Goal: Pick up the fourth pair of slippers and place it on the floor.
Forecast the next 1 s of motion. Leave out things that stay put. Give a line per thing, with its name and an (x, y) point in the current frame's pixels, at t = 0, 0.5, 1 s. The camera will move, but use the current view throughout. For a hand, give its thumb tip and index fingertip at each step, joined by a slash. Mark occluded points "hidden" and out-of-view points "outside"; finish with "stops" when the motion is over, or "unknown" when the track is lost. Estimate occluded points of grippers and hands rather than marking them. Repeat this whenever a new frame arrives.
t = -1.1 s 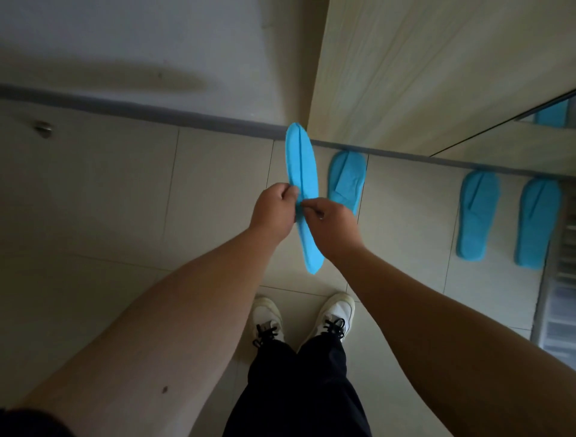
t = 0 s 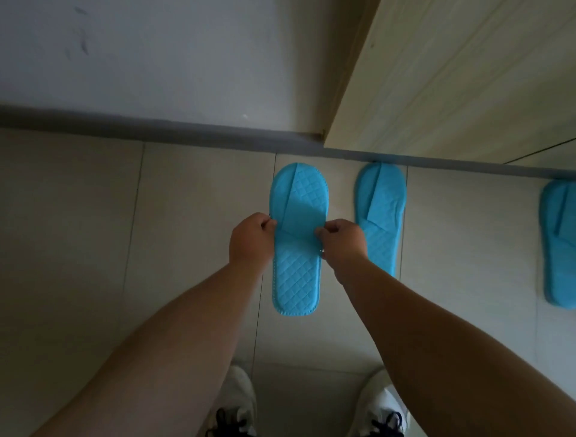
blue quilted slipper: (298, 239) (296, 221) (297, 219)
left hand: (269, 221)/(273, 229) (273, 200)/(272, 206) (273, 199)/(272, 203)
right hand: (317, 229)/(317, 230) (314, 211)/(314, 214) (315, 211)/(319, 212)

